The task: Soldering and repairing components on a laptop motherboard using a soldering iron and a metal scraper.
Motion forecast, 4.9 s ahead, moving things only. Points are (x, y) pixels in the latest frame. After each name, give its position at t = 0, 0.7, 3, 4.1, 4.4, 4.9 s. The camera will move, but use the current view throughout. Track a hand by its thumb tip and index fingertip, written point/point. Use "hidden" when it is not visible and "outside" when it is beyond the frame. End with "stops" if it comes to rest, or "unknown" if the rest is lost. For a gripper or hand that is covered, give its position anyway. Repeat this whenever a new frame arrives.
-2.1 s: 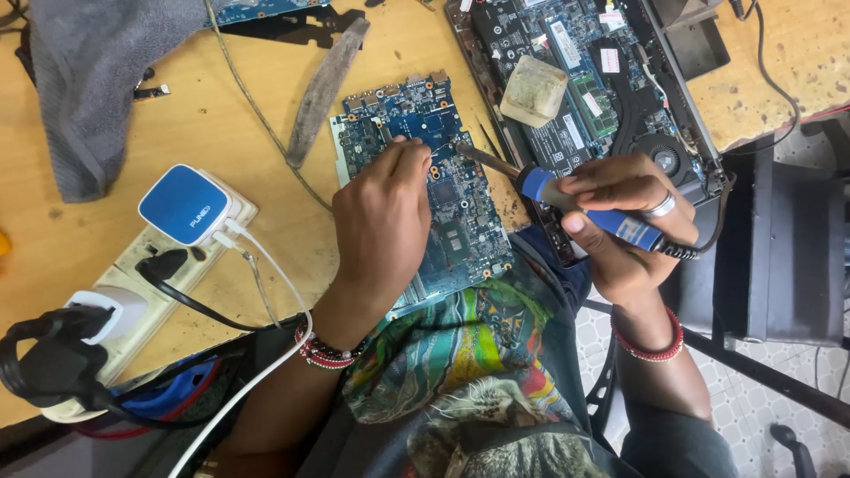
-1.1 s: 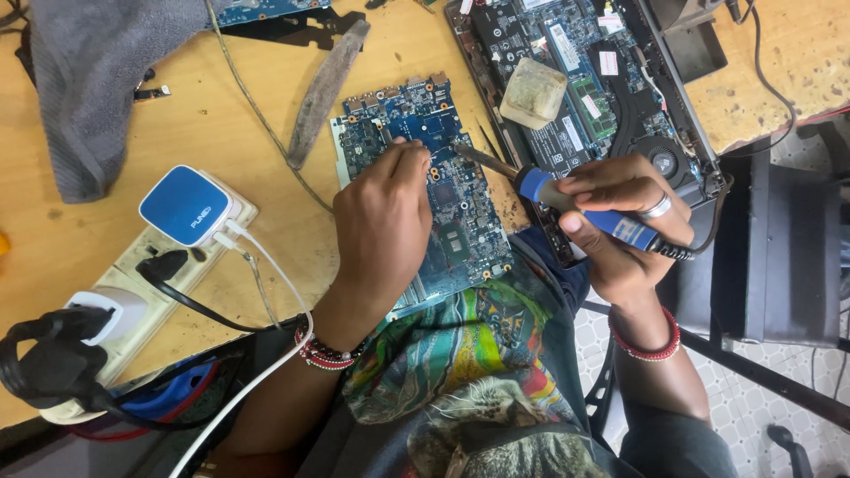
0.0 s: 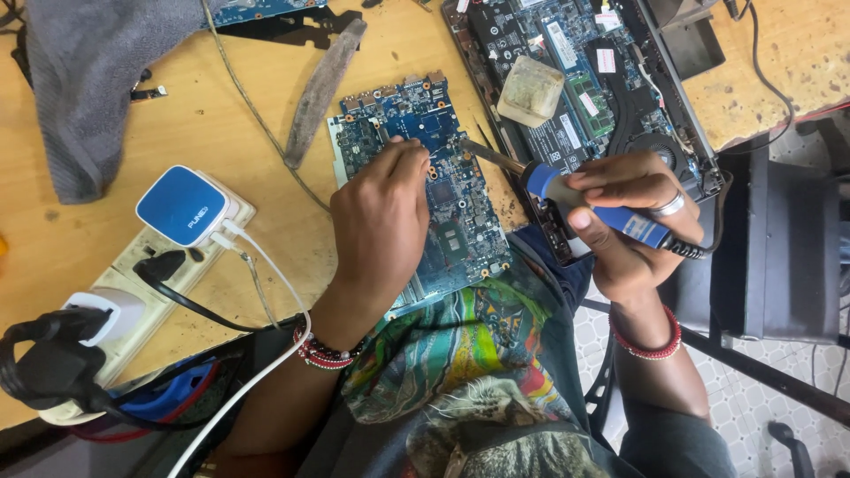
blue and grey soldering iron: (551, 186) (542, 189) (631, 149) (836, 80) outside (797, 132)
L-shaped blue laptop motherboard: hidden hidden hidden outside (505, 25) (482, 70)
left hand: (423, 165)/(424, 151) (421, 165)/(426, 149) (502, 422)/(509, 450) (531, 217)/(503, 133) (544, 242)/(507, 214) (496, 253)/(364, 166)
right hand: (573, 209)/(593, 203) (560, 212)/(581, 206) (647, 181)/(654, 165) (790, 190)/(843, 131) (707, 187)/outside (643, 196)/(787, 193)

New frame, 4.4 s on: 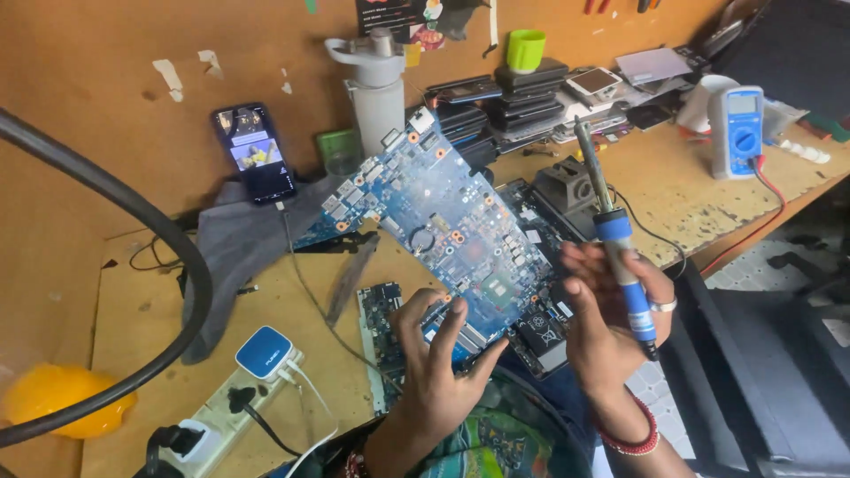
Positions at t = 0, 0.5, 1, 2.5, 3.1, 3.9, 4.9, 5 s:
blue and grey soldering iron: (615, 234) (601, 251) (644, 266) (615, 327) (612, 326) (617, 333) stops
L-shaped blue laptop motherboard: (445, 226) (437, 244) (442, 238) (452, 245) (455, 245) stops
left hand: (505, 340)/(456, 305) (464, 338)/(384, 295) (438, 335)/(423, 290) (442, 341)/(432, 301) stops
right hand: (571, 284)/(625, 262) (549, 298)/(607, 280) (655, 322)/(678, 299) (641, 364)/(643, 332) (638, 353)/(656, 340) (642, 334)/(642, 371) (642, 346)/(654, 362) (642, 367)/(665, 361)

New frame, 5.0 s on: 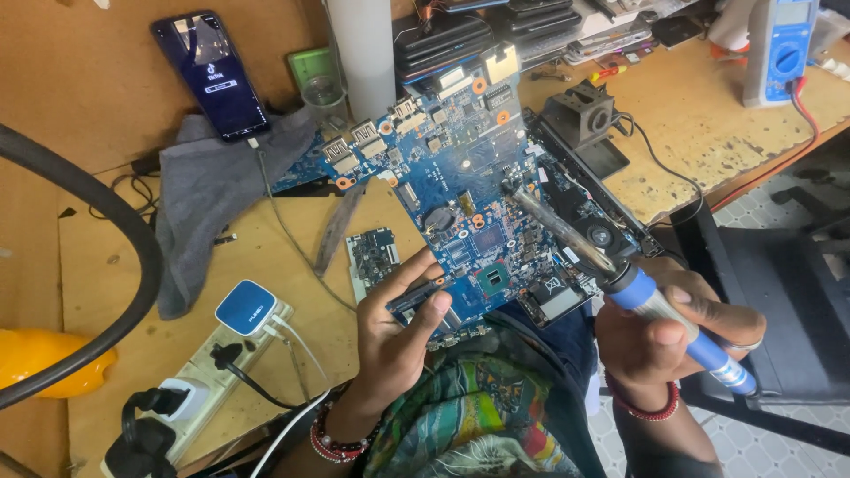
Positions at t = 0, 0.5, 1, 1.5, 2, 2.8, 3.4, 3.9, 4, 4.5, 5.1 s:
blue and grey soldering iron: (636, 292) (637, 292) (693, 218) (674, 215) (649, 291) (612, 291) (608, 292) (603, 291) (607, 291) (613, 291) (621, 293)
right hand: (667, 326)/(688, 316) (676, 305)/(693, 320) (735, 202)/(692, 249) (729, 204)/(687, 242) (630, 315)/(694, 316) (602, 316)/(657, 316) (603, 314)/(652, 318) (602, 313)/(649, 313) (607, 312)/(652, 315) (612, 315)/(657, 316) (620, 315)/(665, 317)

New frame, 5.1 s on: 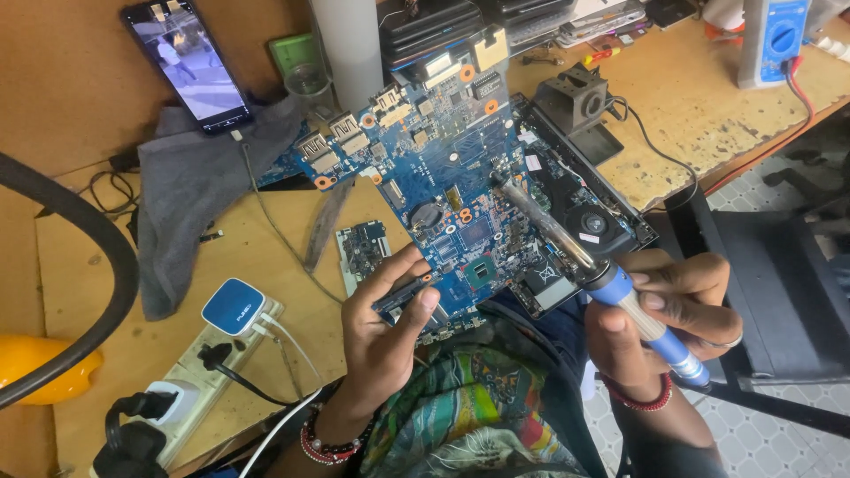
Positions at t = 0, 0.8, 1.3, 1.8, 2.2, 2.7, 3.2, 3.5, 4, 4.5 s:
blue and grey soldering iron: (614, 288) (614, 290) (614, 290) (618, 278) (643, 260) (670, 231) (674, 227) (663, 223) (665, 228) (652, 233)
L-shaped blue laptop motherboard: (445, 186) (447, 183) (446, 182) (402, 200) (330, 197) (392, 222) (328, 243) (364, 263) (401, 284) (403, 293)
left hand: (427, 297)/(417, 249) (429, 296)/(418, 251) (431, 295)/(420, 250) (436, 286)/(428, 237) (398, 257)/(377, 216) (439, 270)/(433, 229) (382, 246)/(375, 208) (401, 268)/(413, 229) (423, 295)/(412, 275) (384, 260)/(361, 236)
right hand: (613, 311)/(659, 313) (619, 315)/(661, 316) (619, 314)/(661, 315) (629, 300)/(678, 300) (648, 279)/(680, 278) (686, 252)/(722, 248) (687, 244)/(712, 233) (677, 242)/(702, 230) (673, 248)/(689, 240) (663, 250)/(669, 255)

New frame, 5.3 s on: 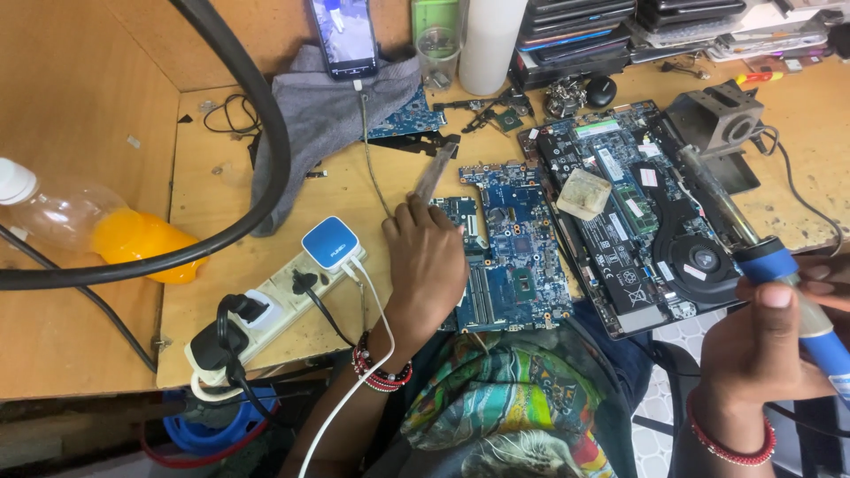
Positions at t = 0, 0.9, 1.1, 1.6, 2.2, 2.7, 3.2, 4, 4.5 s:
blue and grey soldering iron: (769, 266) (764, 282) (775, 288) (767, 280) (713, 279) (695, 282) (718, 286) (664, 276) (634, 279)
flat metal scraper blade: (426, 187) (537, 188) (535, 193) (542, 188) (546, 177) (543, 162) (541, 179) (551, 169) (546, 168)
left hand: (460, 224)/(430, 204) (501, 237)/(506, 221) (512, 244)/(522, 233) (512, 244)/(524, 239) (506, 238)/(520, 243) (492, 224)/(518, 226) (506, 227)/(514, 227) (494, 224)/(512, 216) (494, 226)/(514, 221)
right hand: (780, 285)/(781, 290) (776, 317)/(801, 312) (781, 315)/(797, 312) (775, 313)/(798, 304) (709, 298)/(749, 295) (699, 305)/(741, 299) (724, 311)/(762, 303) (649, 300)/(688, 288) (630, 304)/(671, 295)

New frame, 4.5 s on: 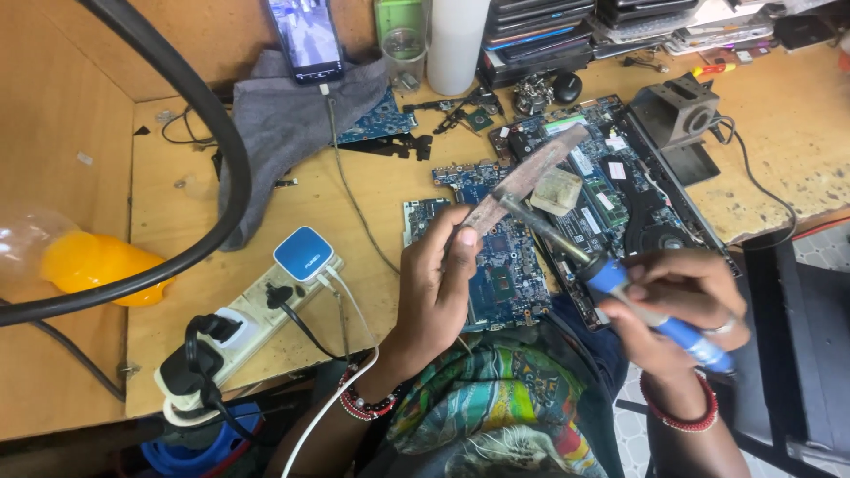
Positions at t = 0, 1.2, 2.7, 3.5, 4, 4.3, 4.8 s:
blue and grey soldering iron: (611, 280) (637, 264) (637, 273) (636, 273) (636, 268) (643, 261) (640, 258)
right hand: (608, 305)/(647, 294) (622, 297)/(654, 292) (643, 290)/(673, 282) (631, 298)/(662, 291) (629, 292)/(663, 286) stops

